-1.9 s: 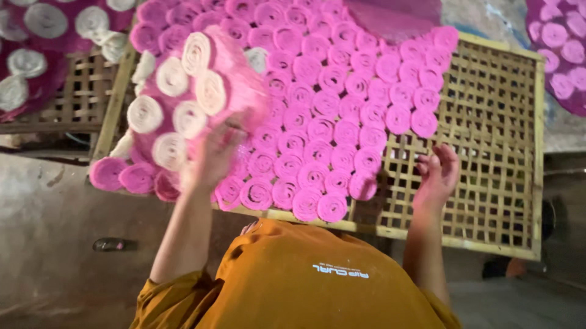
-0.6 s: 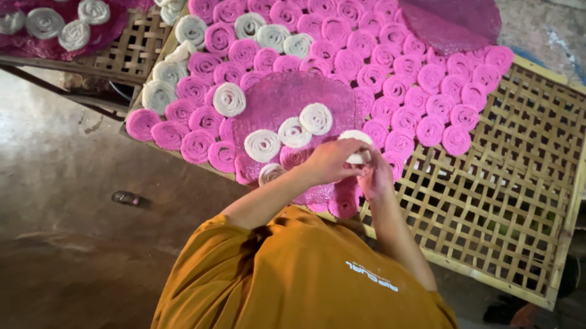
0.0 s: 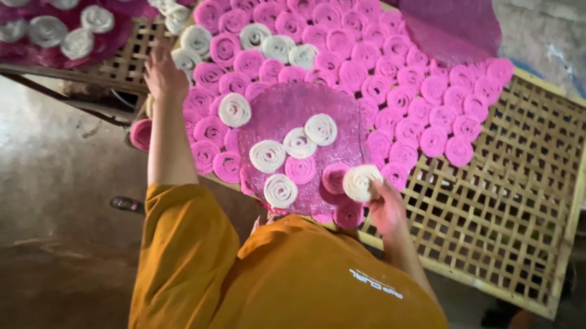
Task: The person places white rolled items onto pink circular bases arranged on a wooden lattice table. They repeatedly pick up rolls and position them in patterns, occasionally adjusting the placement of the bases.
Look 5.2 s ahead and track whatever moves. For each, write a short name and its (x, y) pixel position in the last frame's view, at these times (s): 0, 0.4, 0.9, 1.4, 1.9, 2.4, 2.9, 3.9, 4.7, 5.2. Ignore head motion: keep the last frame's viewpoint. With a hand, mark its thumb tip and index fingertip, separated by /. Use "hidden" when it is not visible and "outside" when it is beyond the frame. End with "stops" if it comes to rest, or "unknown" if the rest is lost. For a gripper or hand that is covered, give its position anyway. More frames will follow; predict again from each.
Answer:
white spiral roll: (363, 183) (345, 166) (355, 173) (370, 197) (362, 215) (367, 211) stops
white spiral roll: hidden (333, 177) (344, 182) (343, 179) (337, 172) (390, 185) (407, 148) (412, 151) stops
white spiral roll: (320, 129) (320, 129) (320, 129) (320, 129) (320, 129) (320, 129) (307, 124) (430, 156) (438, 155) (438, 155)
pink spiral roll: (336, 178) (336, 178) (336, 178) (336, 178) (336, 178) (336, 178) (336, 178) (322, 172) (390, 174) (402, 169)
left hand: (179, 69)/(167, 43) (325, 157)/(343, 165) (336, 170)/(351, 175) (329, 175)/(342, 173) (325, 172)/(333, 165) (325, 164)/(335, 148) (293, 124)/(289, 112) (314, 176)/(311, 158) (285, 139)/(277, 119) (280, 138)/(277, 130)
right hand: (379, 183)/(371, 174) (347, 178)/(351, 160) (357, 185)/(359, 174) (368, 204)/(375, 191) (365, 222)/(371, 212) (400, 191)/(393, 179) (403, 152)/(418, 139) (427, 159)/(441, 154) (398, 173)/(397, 165) (394, 170)/(414, 157)

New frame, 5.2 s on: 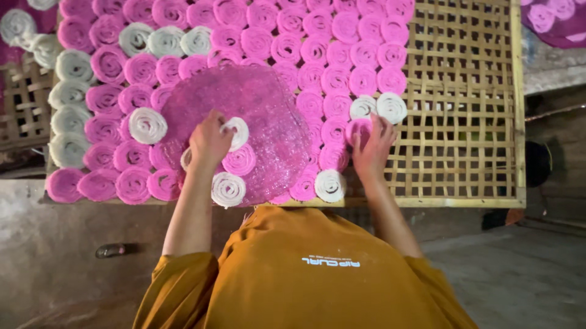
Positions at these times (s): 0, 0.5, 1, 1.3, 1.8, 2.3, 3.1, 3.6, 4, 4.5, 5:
white spiral roll: (233, 133) (349, 142) (385, 130) (387, 135) stops
white spiral roll: (190, 160) (190, 160) (190, 160) (190, 160) (190, 160) (233, 150) (353, 188) stops
white spiral roll: (228, 188) (228, 188) (228, 188) (228, 188) (228, 188) (228, 188) (226, 196) (291, 173) (385, 161) (378, 157) (386, 162)
pink spiral roll: (239, 159) (239, 159) (239, 159) (238, 164) (356, 165) (364, 162) (357, 159) stops
left hand: (228, 130)/(222, 122) (287, 157)/(287, 139) (238, 157)/(240, 146) (237, 163)/(237, 151) (278, 164)/(267, 140) (227, 151)/(220, 139) (221, 198)/(211, 184) (294, 191)/(290, 171) (153, 123)/(122, 103) (140, 135)/(124, 119) (136, 134)/(131, 130)
right hand: (353, 133)/(370, 115) (357, 143)/(355, 135) (383, 136)/(397, 120) (351, 151)/(352, 140) (362, 167)/(361, 155) (364, 163)/(377, 144) (359, 190)/(362, 178) (335, 172)/(313, 174) (386, 165)/(392, 150) (380, 159)/(391, 142) (407, 157)/(416, 146)

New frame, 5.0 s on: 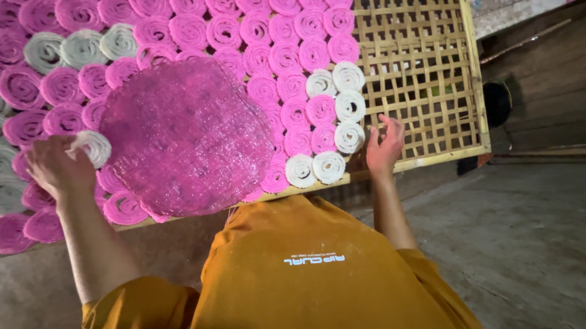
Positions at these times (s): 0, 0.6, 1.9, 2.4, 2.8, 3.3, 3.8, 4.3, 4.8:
round pink mesh sheet: (187, 135) (187, 135) (187, 135) (181, 92) outside outside outside stops
white spiral roll: (92, 149) (233, 145) (332, 166) stops
left hand: (79, 151)/(71, 148) (220, 137)/(222, 126) (237, 201)/(233, 190) (118, 262)/(110, 252) (35, 279)/(29, 269) (48, 308)/(42, 298) outside outside outside
right hand: (372, 129)/(380, 116) (306, 159)/(299, 150) (248, 117)/(249, 98) (222, 19)/(223, 17) outside outside outside outside outside

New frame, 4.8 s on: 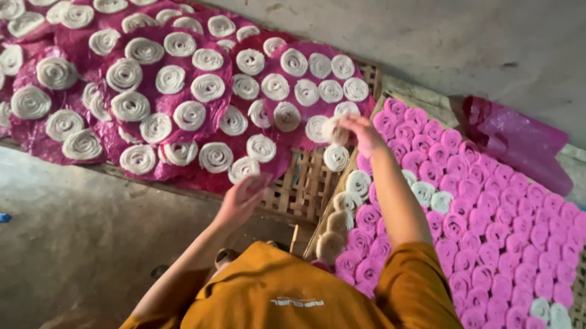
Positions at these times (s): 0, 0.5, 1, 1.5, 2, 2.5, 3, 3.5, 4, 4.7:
round pink mesh sheet: (316, 93) (316, 93) (316, 93) (333, 101) (324, 85) (295, 87) (303, 83) (298, 98) (208, 48) (200, 73)
white spiral roll: (337, 131) (310, 147) (296, 135) (306, 121) (297, 108) (265, 102) (274, 97) (264, 121) (183, 77) (185, 99)
white spiral roll: (336, 157) (347, 147) (342, 124) (344, 124) (336, 112) (309, 115) (315, 104) (314, 116) (227, 51) (220, 72)
white spiral roll: (355, 89) (355, 89) (355, 89) (368, 91) (357, 86) (341, 86) (354, 81) (342, 84) (236, 4) (222, 32)
white spiral roll: (342, 66) (342, 66) (342, 66) (355, 68) (344, 64) (329, 60) (343, 63) (323, 63) outside (195, 19)
white spiral roll: (319, 65) (319, 65) (319, 65) (333, 68) (327, 57) (306, 56) (322, 55) (300, 56) (181, 2) (174, 29)
white spiral roll: (293, 62) (293, 62) (293, 62) (311, 70) (313, 51) (279, 55) (304, 49) (280, 53) (160, 11) (161, 52)
white spiral roll: (331, 90) (331, 90) (331, 90) (344, 94) (335, 87) (314, 85) (325, 81) (309, 88) (211, 25) (204, 51)
white spiral roll: (275, 87) (275, 87) (275, 87) (294, 94) (289, 73) (256, 76) (277, 67) (251, 81) (151, 49) (156, 83)
white spiral roll: (306, 92) (306, 92) (306, 92) (321, 97) (316, 84) (288, 85) (298, 82) (281, 94) (188, 47) (188, 70)
white spiral roll: (287, 116) (287, 116) (287, 116) (302, 125) (291, 110) (265, 110) (273, 105) (259, 132) (187, 90) (188, 106)
white spiral roll: (319, 129) (319, 129) (319, 129) (332, 132) (327, 120) (297, 125) (304, 118) (304, 136) (227, 74) (220, 90)
white spiral roll: (347, 111) (347, 111) (347, 111) (360, 115) (353, 103) (329, 108) (339, 94) (339, 100) (243, 27) (230, 54)
left hand: (267, 191)/(267, 174) (293, 128)/(310, 128) (286, 115)/(294, 117) (299, 60)/(299, 49) (297, 26)/(302, 18) (265, 49)/(265, 42) (288, 36)/(287, 31) (250, 44)/(249, 42) (124, 3)/outside (141, 49)/(136, 50)
right hand: (344, 120)/(338, 120) (346, 140)/(352, 125) (350, 119)/(352, 120) (359, 120)/(372, 124) (354, 113)/(357, 116) (325, 107)/(327, 108) (344, 97)/(349, 95) (342, 105)/(352, 101) (252, 33)/(267, 32) (232, 52)/(242, 54)

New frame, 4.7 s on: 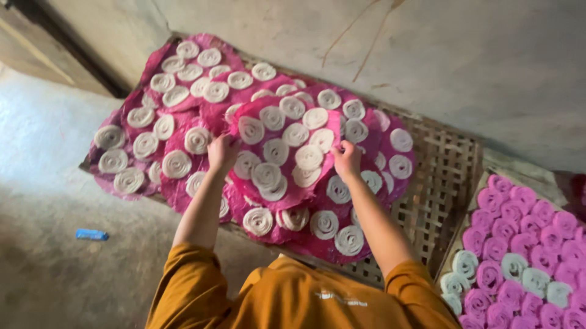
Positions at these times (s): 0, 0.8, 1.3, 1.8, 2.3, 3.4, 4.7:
round pink mesh sheet: (284, 151) (467, 305) outside outside outside stops
white spiral roll: (266, 175) outside outside outside outside stops
white spiral roll: (309, 157) outside outside outside outside stops
white spiral roll: (315, 118) outside outside outside outside outside outside
white spiral roll: (292, 107) outside outside outside outside outside outside
white spiral roll: (272, 118) outside outside outside outside hidden outside
white spiral roll: (251, 130) (482, 257) outside outside outside stops
white spiral roll: (295, 134) outside outside outside outside stops
white spiral roll: (245, 164) (449, 303) outside outside hidden hidden outside
white spiral roll: (276, 152) (493, 326) outside outside outside stops
white spiral roll: (273, 188) outside outside outside outside stops
white spiral roll: (306, 175) outside outside outside outside stops
white spiral roll: (321, 140) outside outside outside outside stops
left hand: (241, 140)/(236, 139) (495, 288)/(501, 274) outside outside outside outside outside
right hand: (330, 146)/(339, 147) outside outside outside outside outside outside

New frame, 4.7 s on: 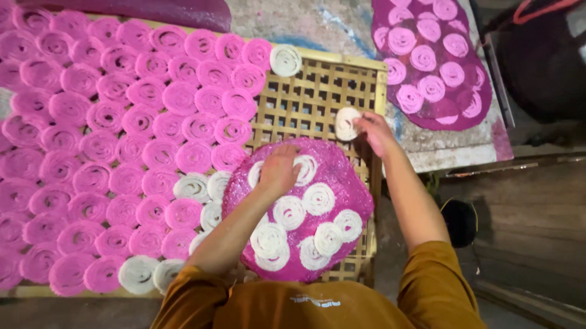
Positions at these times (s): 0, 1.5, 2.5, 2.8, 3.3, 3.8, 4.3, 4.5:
white spiral roll: (348, 123) (321, 81) stops
white spiral roll: (303, 169) (354, 76) (345, 86) stops
white spiral roll: (260, 175) (285, 183) (366, 116) (381, 82) (364, 97) stops
white spiral roll: (318, 198) (318, 198) (318, 198) (332, 207) (335, 201) (319, 146) (291, 98) (285, 96)
left hand: (299, 167)/(297, 153) (283, 188)/(280, 165) (337, 201)/(339, 181) (330, 208)/(329, 194) (341, 195)/(340, 182) (283, 211)/(282, 194) (248, 236)/(243, 224) (254, 230)/(248, 220)
right hand: (355, 120)/(351, 117) (357, 78)/(357, 66) (371, 115)/(369, 107) (380, 81)/(384, 73) (364, 155)/(365, 158) (324, 150)/(322, 139) (291, 102)/(298, 84) (288, 119)/(294, 106)

